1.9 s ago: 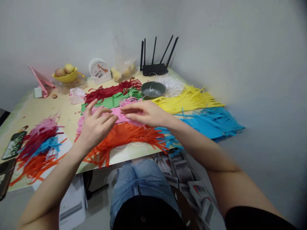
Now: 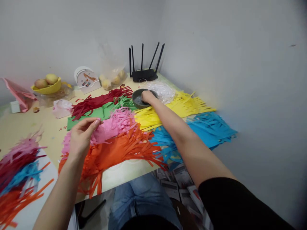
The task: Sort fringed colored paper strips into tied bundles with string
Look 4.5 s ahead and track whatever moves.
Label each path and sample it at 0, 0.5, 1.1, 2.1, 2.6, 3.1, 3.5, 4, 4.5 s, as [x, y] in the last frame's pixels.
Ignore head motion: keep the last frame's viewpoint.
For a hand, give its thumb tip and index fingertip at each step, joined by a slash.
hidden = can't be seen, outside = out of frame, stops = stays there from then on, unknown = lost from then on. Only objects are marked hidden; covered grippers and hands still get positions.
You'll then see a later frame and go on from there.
pink fringed paper sheet: [100, 127] [107, 126] [105, 132] [106, 142] [81, 139] hidden hidden hidden hidden
thin clear string tie: hidden [111, 118] [98, 142] [92, 148] hidden hidden hidden hidden hidden
left hand: [101, 121]/[99, 121] [104, 126]/[104, 125] [95, 144]/[98, 142] [92, 153]/[90, 146] [54, 140]/[53, 136] [61, 125]/[64, 122] [180, 111]/[181, 109] [180, 115]/[175, 109] [178, 110]/[177, 109]
right hand: [141, 100]/[142, 98] [115, 119]/[115, 117] [95, 146]/[99, 141] [87, 154]/[91, 151] [92, 148]/[91, 139] [177, 110]/[174, 110] [192, 112]/[185, 108] [190, 109]/[185, 109] [189, 110]/[187, 109]

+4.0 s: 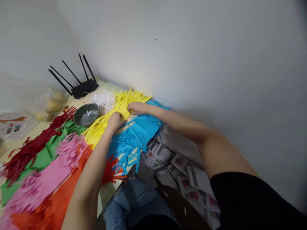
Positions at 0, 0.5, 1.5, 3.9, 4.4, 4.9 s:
yellow fringed paper sheet: hidden [123, 111] [29, 128] hidden hidden outside
left hand: [126, 121]/[121, 117] [122, 119]/[122, 117] [13, 144]/outside unknown
right hand: [131, 112]/[129, 113] [131, 113]/[130, 112] [120, 116]/[117, 110] unknown

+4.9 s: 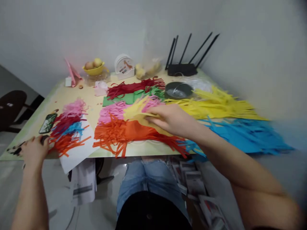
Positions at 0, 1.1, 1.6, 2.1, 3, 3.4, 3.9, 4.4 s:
yellow fringed paper sheet: [141, 114] [154, 114] [149, 112] [152, 115] [153, 117] [151, 118] [151, 120] [150, 122]
dark smartphone: [44, 139] [57, 145] stops
left hand: [61, 127]/[58, 123] [131, 119]/[138, 120] [143, 119]/[139, 108] [140, 116]/[137, 114] [142, 120]/[135, 119] [136, 120]/[137, 119] [140, 124]/[136, 121] [139, 123]/[140, 119]
right hand: [147, 118]/[146, 120] [181, 115]/[176, 118] [164, 114]/[160, 105] [169, 114]/[166, 113] [166, 116]/[167, 114] [169, 118]/[164, 117] [164, 121]/[160, 116] [166, 120]/[161, 119]

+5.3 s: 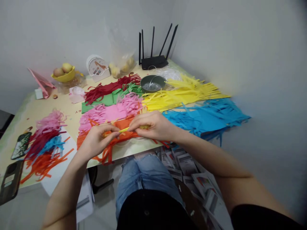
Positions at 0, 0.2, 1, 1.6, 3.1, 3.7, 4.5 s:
yellow fringed paper sheet: [124, 130] [126, 126] [124, 114] [129, 122] [123, 129] [125, 130] [122, 127]
left hand: [119, 132]/[120, 134] [114, 127]/[118, 128] [116, 115]/[119, 115] [116, 112]/[118, 112] [124, 118]/[123, 120] [127, 122]/[126, 121] [123, 124]/[123, 123]
right hand: [135, 129]/[128, 133] [130, 126]/[123, 120] [118, 116]/[118, 116] unknown

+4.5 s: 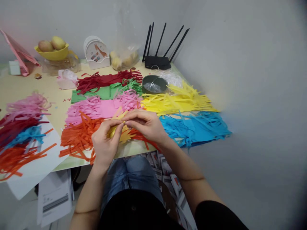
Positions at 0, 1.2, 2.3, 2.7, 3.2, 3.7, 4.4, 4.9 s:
yellow fringed paper sheet: [122, 130] [122, 133] [15, 106] stops
left hand: [122, 126]/[122, 124] [116, 123]/[114, 124] [66, 87]/[71, 84] [188, 108]/[190, 108] [187, 105]/[181, 102] [186, 101]/[181, 101] [184, 99]/[181, 98] [185, 91]/[183, 90]
right hand: [124, 124]/[123, 123] [122, 119]/[120, 122] [193, 114]/[188, 114] [196, 108]/[189, 104] [193, 102]/[190, 101] [193, 102]/[190, 100] [196, 101]/[192, 98] unknown

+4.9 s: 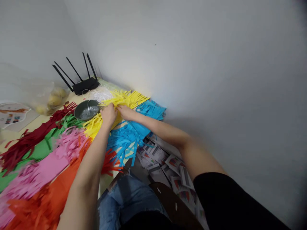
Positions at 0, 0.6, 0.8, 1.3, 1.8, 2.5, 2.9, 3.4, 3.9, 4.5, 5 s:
yellow fringed paper sheet: [117, 107] [63, 119] outside outside outside outside outside [12, 229] outside outside outside
left hand: [114, 109]/[114, 108] [43, 129]/[39, 130] outside outside outside outside outside/[30, 209] outside/[7, 222] outside outside outside

